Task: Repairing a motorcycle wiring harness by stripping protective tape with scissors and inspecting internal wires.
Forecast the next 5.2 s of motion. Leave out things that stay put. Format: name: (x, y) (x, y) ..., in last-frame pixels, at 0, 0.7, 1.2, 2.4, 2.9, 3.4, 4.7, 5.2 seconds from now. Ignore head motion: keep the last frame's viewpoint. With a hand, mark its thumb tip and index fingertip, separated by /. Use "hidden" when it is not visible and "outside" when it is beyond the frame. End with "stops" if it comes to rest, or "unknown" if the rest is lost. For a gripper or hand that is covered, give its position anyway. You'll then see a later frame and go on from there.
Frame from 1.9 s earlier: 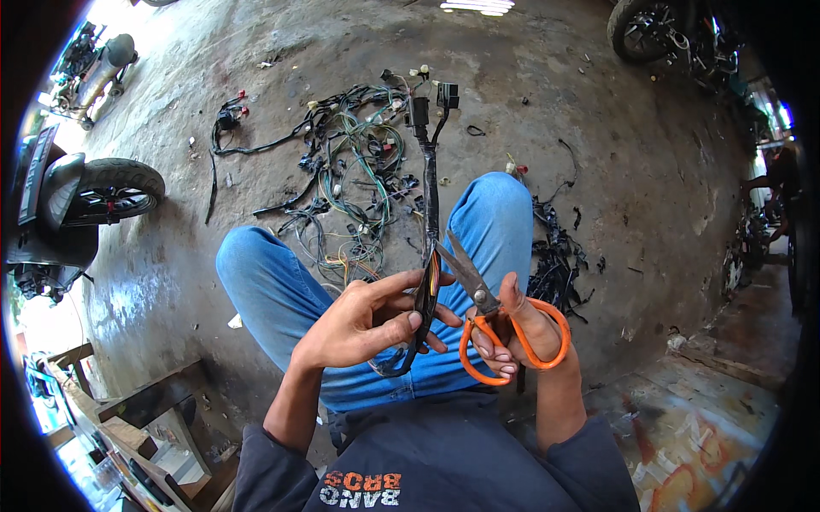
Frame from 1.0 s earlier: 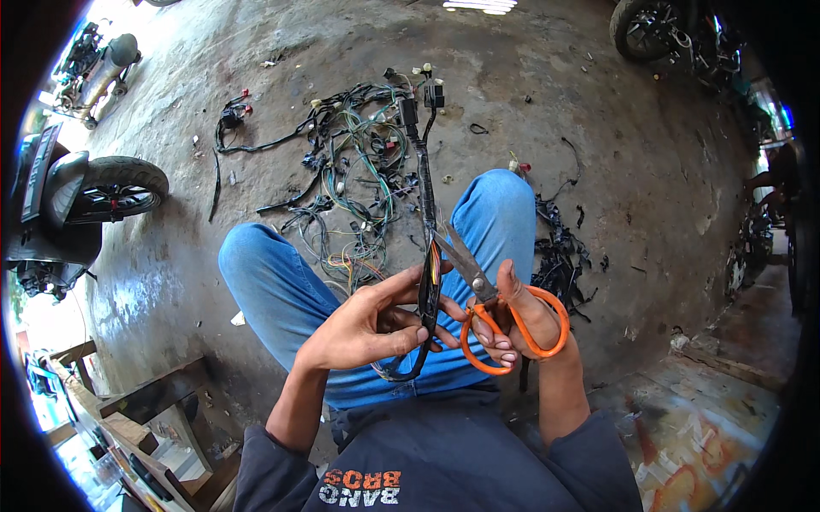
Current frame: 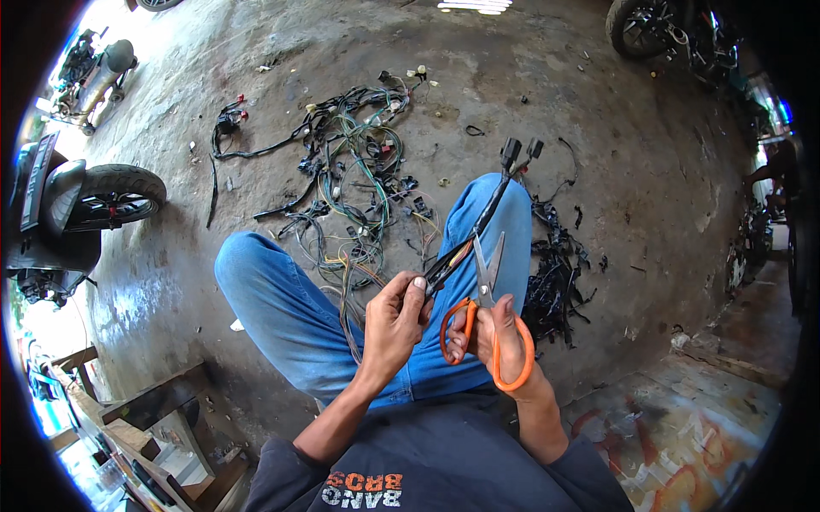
orange-handled scissors: (486, 308) (477, 325) (480, 357) (519, 307) (517, 342) (483, 354) (496, 306) (450, 282)
black-taped wiring harness with connectors: (452, 259) (386, 240) (463, 249) (489, 245) (488, 257) (475, 267) (450, 250) (376, 250)
left hand: (423, 281)/(432, 293) (386, 279)/(390, 277) (453, 300)/(458, 286) (463, 308)/(476, 282) (447, 305)/(451, 286) (452, 323)/(454, 293) (441, 288)/(435, 291) (395, 290)/(388, 281)
right hand: (526, 291)/(459, 333) (501, 322)/(462, 356) (462, 368)/(477, 366) (555, 281)/(518, 334) (538, 357)/(498, 361) (486, 359)/(464, 377) (446, 313)/(471, 311) (416, 290)/(437, 289)

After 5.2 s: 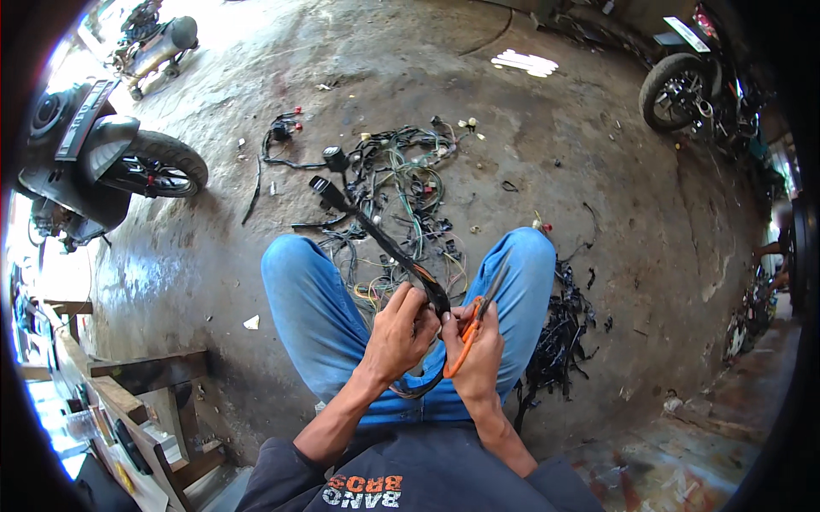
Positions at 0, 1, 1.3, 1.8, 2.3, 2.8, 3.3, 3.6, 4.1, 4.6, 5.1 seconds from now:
orange-handled scissors: (479, 314) (463, 305) (484, 313) (485, 311) (491, 316) (498, 310) (491, 301) (486, 321) (496, 313) (492, 301) (615, 227)
black-taped wiring harness with connectors: (420, 275) (374, 261) (365, 257) (372, 269) (373, 281) (389, 285) (398, 281) (397, 284) (415, 272) (423, 280) (467, 278)
left hand: (431, 313)/(427, 304) (406, 293)/(388, 253) (402, 282)/(373, 243) (411, 299)/(379, 244) (406, 312)/(379, 257) (415, 309)/(404, 266) (425, 313)/(421, 283) (379, 278)/(370, 254) (394, 262)/(393, 239) (404, 255)/(435, 261) (379, 311)/(369, 346)
right hand: (448, 317)/(467, 319) (420, 312)/(444, 310) (444, 314)/(465, 317) (453, 323)/(469, 325) (458, 330)/(475, 332) (461, 333)/(481, 328) (458, 320)/(477, 319) (447, 341)/(472, 329) (455, 326)/(478, 322) (466, 308)/(483, 301) (604, 214)/(613, 219)

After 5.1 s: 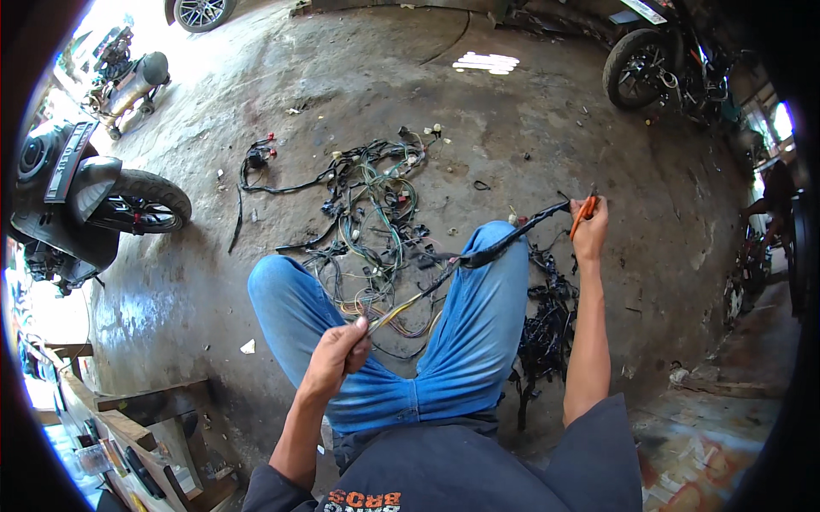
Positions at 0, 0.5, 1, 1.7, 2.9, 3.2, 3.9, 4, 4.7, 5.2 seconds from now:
orange-handled scissors: (586, 209) (600, 218) (579, 265) (609, 276) (398, 257) (373, 261) (395, 297) (403, 298) (440, 342) (438, 354)
black-taped wiring harness with connectors: (442, 276) (469, 292) (478, 296) (439, 279) (336, 254) (303, 250) (336, 279) (343, 279) (384, 296) (389, 303)
left hand: (360, 317)/(355, 352) (392, 358)/(381, 387) (456, 294)/(462, 292) (428, 262)/(457, 259) (329, 218)/(325, 224) (280, 227)/(294, 201) (330, 268)/(327, 241) (332, 272)/(337, 241) (380, 290)/(394, 268) (387, 303)/(406, 280)
right hand: (573, 198)/(583, 201) (588, 215)/(600, 217) (567, 257)/(575, 262) (583, 283)/(594, 274) (364, 266)/(377, 261) (338, 268)/(355, 262) (363, 305)/(384, 301) (371, 306)/(392, 302) (450, 348)/(431, 354) (465, 350)/(442, 393)

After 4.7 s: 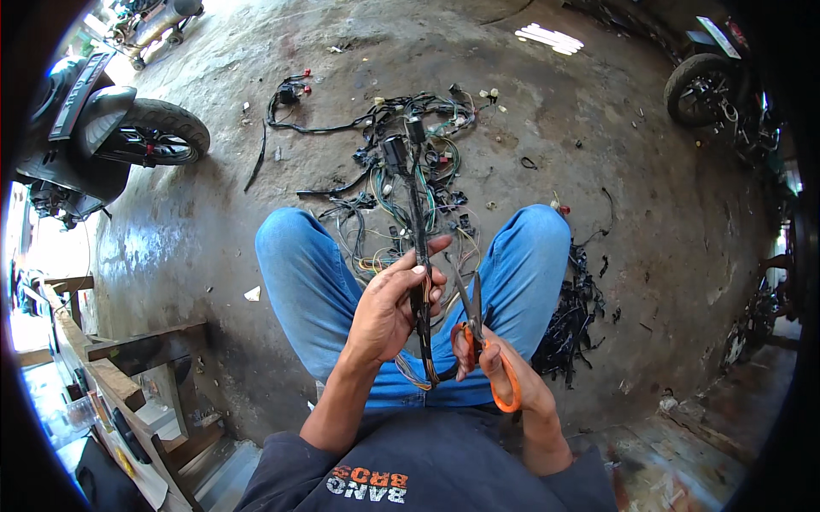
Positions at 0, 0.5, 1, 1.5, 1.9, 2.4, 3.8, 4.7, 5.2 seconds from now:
orange-handled scissors: (477, 340) (476, 357) (479, 360) (481, 359) (483, 359) (490, 360) (510, 352) (484, 359) (480, 355)
black-taped wiring harness with connectors: (422, 275) (428, 287) (424, 288) (434, 294) (448, 294) (443, 301) (456, 292) (455, 280) (447, 269)
left hand: (421, 269)/(437, 243) (429, 289)/(450, 261) (425, 299)/(445, 271) (447, 308)/(455, 279) (456, 307)/(464, 278) (431, 301)/(454, 287) (436, 300)/(440, 301) (464, 234)/(453, 272) (428, 216)/(461, 264)
right hand: (492, 353)/(462, 348) (511, 362)/(469, 396) (509, 350)/(477, 402) (525, 345)/(474, 402) (544, 349)/(470, 396) (550, 331)/(490, 400) (558, 319)/(515, 387) (532, 365)/(468, 391) (543, 364)/(464, 387)

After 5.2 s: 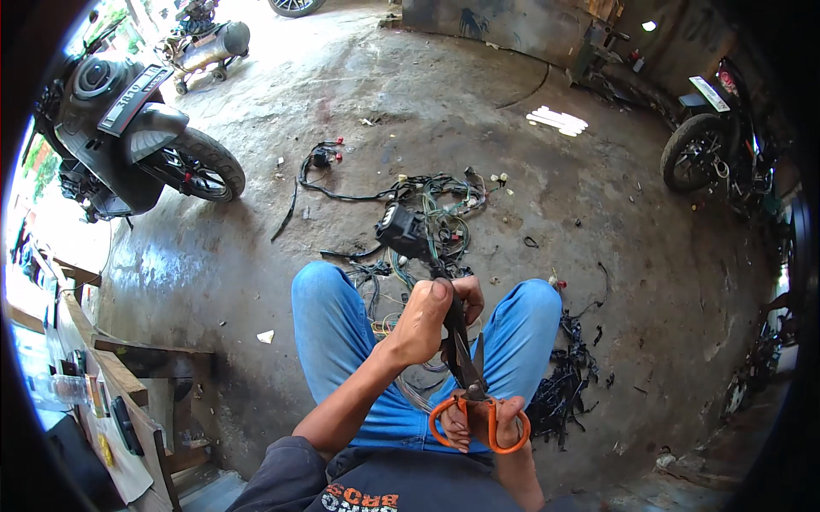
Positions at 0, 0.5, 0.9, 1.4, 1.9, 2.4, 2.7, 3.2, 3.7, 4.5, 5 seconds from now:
orange-handled scissors: (475, 396) (467, 396) (459, 392) (466, 389) (464, 390) (462, 395) (454, 400) (446, 405) (445, 413) (504, 406) (559, 387)
black-taped wiring harness with connectors: (454, 320) (434, 324) (431, 327) (447, 326) (443, 321) (441, 313) (433, 324) (429, 331) (431, 342) (444, 338) (458, 348)
left hand: (444, 278)/(465, 319) (423, 281)/(431, 325) (421, 276)/(433, 336) (435, 259)/(436, 327) (421, 262)/(450, 316) (419, 277)/(448, 326) (411, 290)/(439, 334) (408, 305)/(434, 348) (415, 339)/(439, 377) (432, 307)/(449, 345) (444, 322)/(464, 356)
right hand: (528, 402)/(460, 425) (515, 401)/(457, 419) (512, 383)/(452, 420) (521, 371)/(463, 419) (513, 385)/(453, 422) (489, 411)/(449, 420) (474, 411)/(443, 425) (460, 416)/(437, 430) (464, 410)/(445, 441) (527, 425)/(487, 428) (566, 367)/(550, 388)

